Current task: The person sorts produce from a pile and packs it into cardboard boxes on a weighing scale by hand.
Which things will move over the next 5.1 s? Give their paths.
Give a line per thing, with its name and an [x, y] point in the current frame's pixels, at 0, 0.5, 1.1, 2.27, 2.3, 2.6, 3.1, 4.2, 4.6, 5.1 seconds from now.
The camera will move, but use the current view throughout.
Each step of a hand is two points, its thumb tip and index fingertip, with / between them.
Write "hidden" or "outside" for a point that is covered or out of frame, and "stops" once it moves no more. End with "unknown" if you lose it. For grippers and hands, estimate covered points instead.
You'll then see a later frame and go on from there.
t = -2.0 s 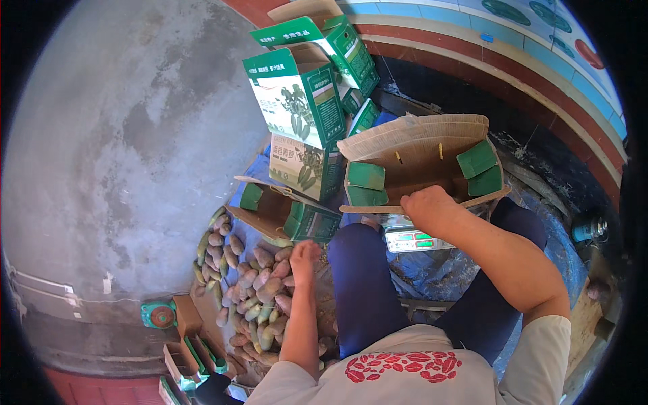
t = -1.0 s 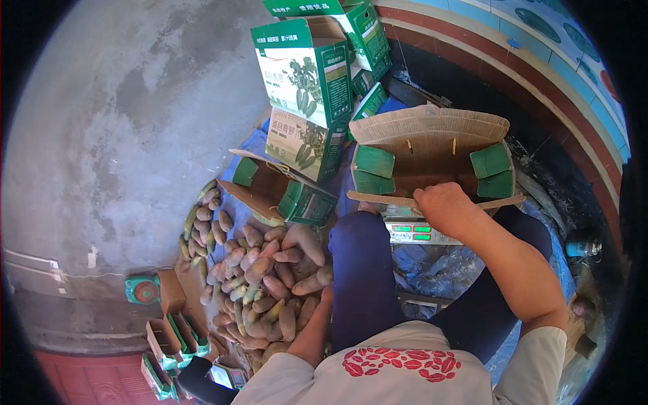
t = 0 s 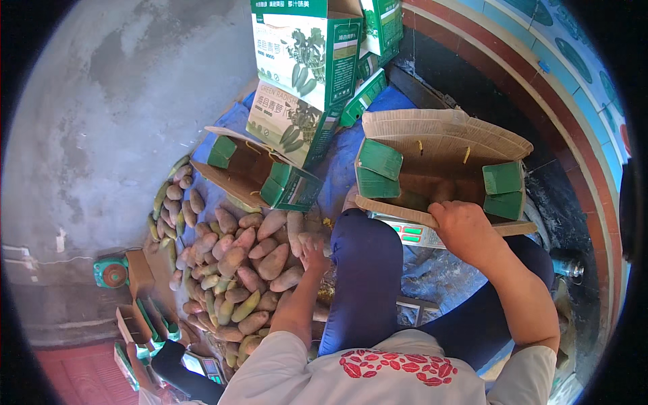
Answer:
open green cardboard box with yellow handle: [441, 174] [440, 175] [444, 174] [454, 169] [455, 168] [456, 167] [447, 169] [434, 176] stops
plump brown sweet potato: hidden hidden hidden [370, 161] [381, 160] [444, 183] hidden hidden hidden hidden
left hand: [329, 259]/[323, 240] [333, 250]/[334, 238] [325, 262]/[307, 252] [372, 185]/[342, 147] [385, 183]/[358, 142] [395, 170]/[389, 143] [306, 245]/[301, 238] [329, 312]/[326, 301] [344, 327]/[346, 321] [354, 323]/[354, 318]
right hand: [445, 225]/[444, 219] [449, 228]/[447, 222] [446, 228]/[442, 221] [430, 222]/[427, 214] [430, 222]/[427, 214] [429, 222]/[425, 213] [442, 217]/[440, 213] [447, 217]/[447, 206] stops

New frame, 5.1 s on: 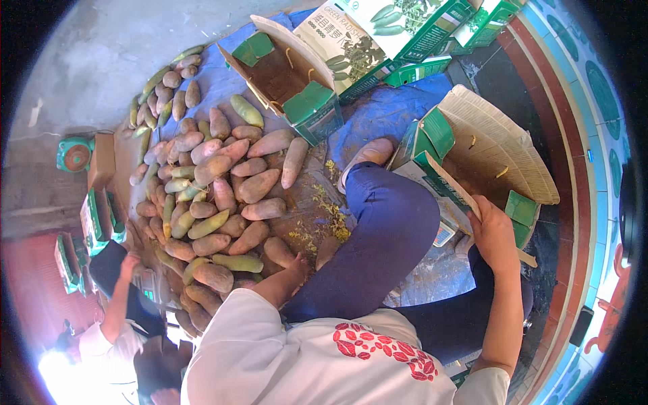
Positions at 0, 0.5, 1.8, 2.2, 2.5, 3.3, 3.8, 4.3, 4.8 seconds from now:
open green cardboard box with yellow handle: [476, 172] [476, 172] [475, 172] [476, 173] [478, 174] [478, 171] [476, 171] [490, 180] [490, 183]
left hand: [308, 275]/[308, 270] [297, 278]/[297, 272] [264, 207]/[246, 186] [260, 212]/[255, 195] [268, 217]/[260, 198] [309, 236]/[290, 216] [311, 240]/[296, 218] [320, 235]/[307, 215] unknown
right hand: [475, 216]/[476, 202] [474, 217]/[477, 202] [476, 217]/[477, 203] [473, 217]/[477, 203] [474, 218]/[478, 202] [471, 219]/[474, 204] [467, 220]/[473, 205] [471, 227]/[475, 216] [456, 217]/[460, 210]

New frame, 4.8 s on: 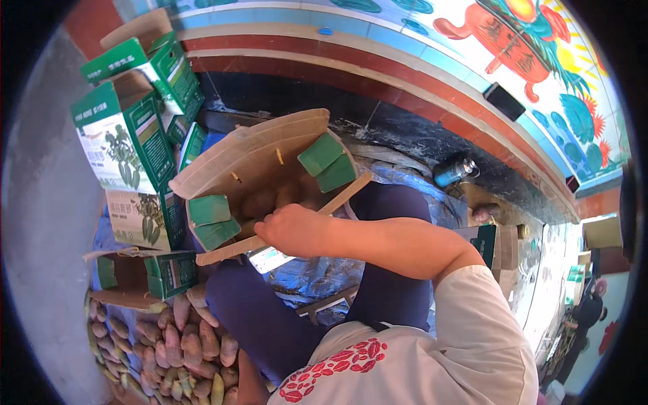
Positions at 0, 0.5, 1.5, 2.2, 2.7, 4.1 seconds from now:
open green cardboard box with yellow handle: [269, 187] [270, 184] [251, 193] [258, 187] [258, 187] [268, 181]
right hand: [280, 239]/[276, 232] [275, 241]/[271, 235] [279, 237]/[278, 226] [284, 230]/[280, 219] [285, 230]/[280, 218] [279, 227]/[275, 223]

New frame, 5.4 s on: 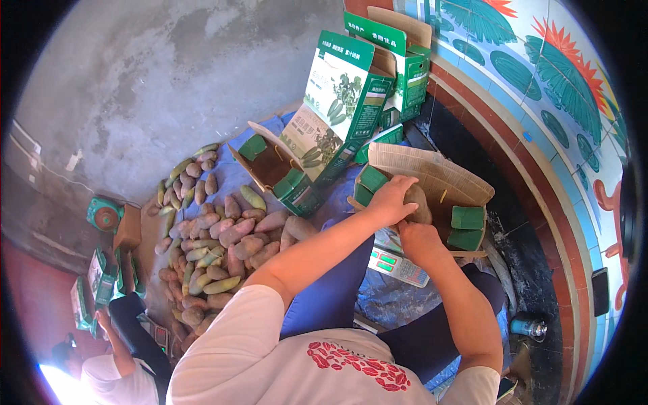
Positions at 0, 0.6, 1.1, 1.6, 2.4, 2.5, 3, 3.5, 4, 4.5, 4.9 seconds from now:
open green cardboard box with yellow handle: [423, 202] [423, 198] [424, 201] [423, 201] [418, 201] [419, 201] [415, 201] [414, 200] [410, 198] stops
left hand: [418, 212]/[417, 181] [406, 203]/[406, 194] [401, 188]/[400, 181] [402, 184]/[400, 178] [309, 238]/[308, 232] [303, 258]/[300, 254] [293, 311]/[288, 302] [298, 318]/[291, 305] [292, 313]/[287, 302] [292, 320]/[288, 308] [295, 326]/[291, 310]

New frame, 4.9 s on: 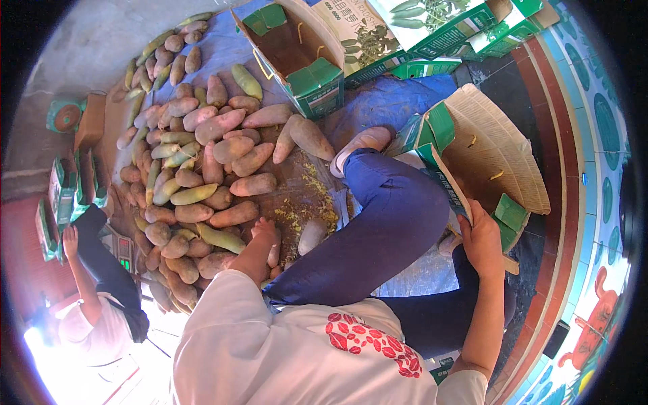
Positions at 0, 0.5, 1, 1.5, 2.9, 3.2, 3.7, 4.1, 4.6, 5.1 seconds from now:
open green cardboard box with yellow handle: [476, 168] [477, 168] [482, 173] [488, 181] [496, 190] [496, 183] [487, 183] [495, 189] [486, 178] [481, 171]
reddish tapered sweet potato: [273, 249] [277, 245] [279, 191] [296, 195] [483, 211] [483, 211] hidden hidden hidden hidden
left hand: [275, 245]/[271, 224] [282, 250]/[278, 226] [292, 205]/[275, 180] [294, 211]/[277, 202] [483, 158]/[484, 123] [426, 98]/[416, 79] [294, 180]/[286, 178] [266, 203]/[258, 204] [270, 209]/[267, 205] [265, 204]/[252, 190]
right hand: [464, 218]/[468, 207] [465, 216]/[469, 205] [459, 218]/[467, 209] [451, 220]/[461, 212] [503, 205]/[503, 206] [492, 204]/[493, 205] [483, 203]/[485, 205] [478, 210]/[479, 208] [468, 214]/[474, 208] [471, 217]/[474, 208]

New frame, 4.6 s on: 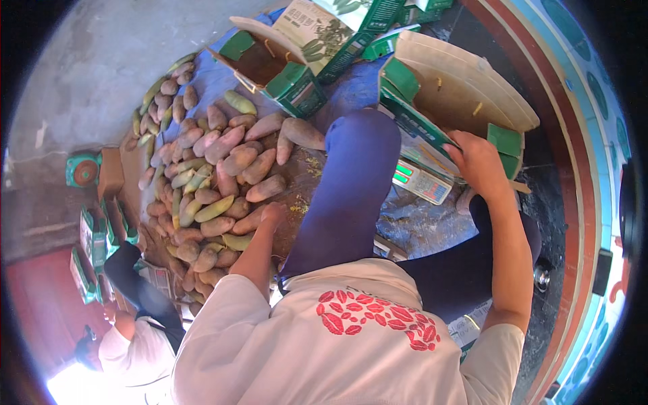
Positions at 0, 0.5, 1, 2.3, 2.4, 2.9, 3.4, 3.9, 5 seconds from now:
open green cardboard box with yellow handle: [456, 109] [450, 106] [447, 104] [453, 109] [459, 109] [456, 108] [463, 113] [470, 121] [464, 107]
oblong pinkish-brown sweet potato: [265, 188] [265, 188] [261, 190] [274, 187] [276, 189] [260, 184] [256, 170] [262, 157] hidden
left hand: [287, 210]/[285, 208] [282, 206]/[268, 197] [288, 199]/[283, 179] [278, 195]/[258, 179] [277, 196]/[258, 180] [267, 194]/[254, 182] [262, 186]/[257, 174] [275, 161]/[272, 155] [294, 102]/[300, 93]
right hand: [451, 149]/[456, 143] [457, 151]/[457, 143] [459, 152]/[459, 143] [450, 152]/[451, 146] [450, 153]/[451, 148] [435, 148]/[442, 146] [440, 150]/[446, 144] [445, 146]/[453, 141] [518, 130]/[518, 127]

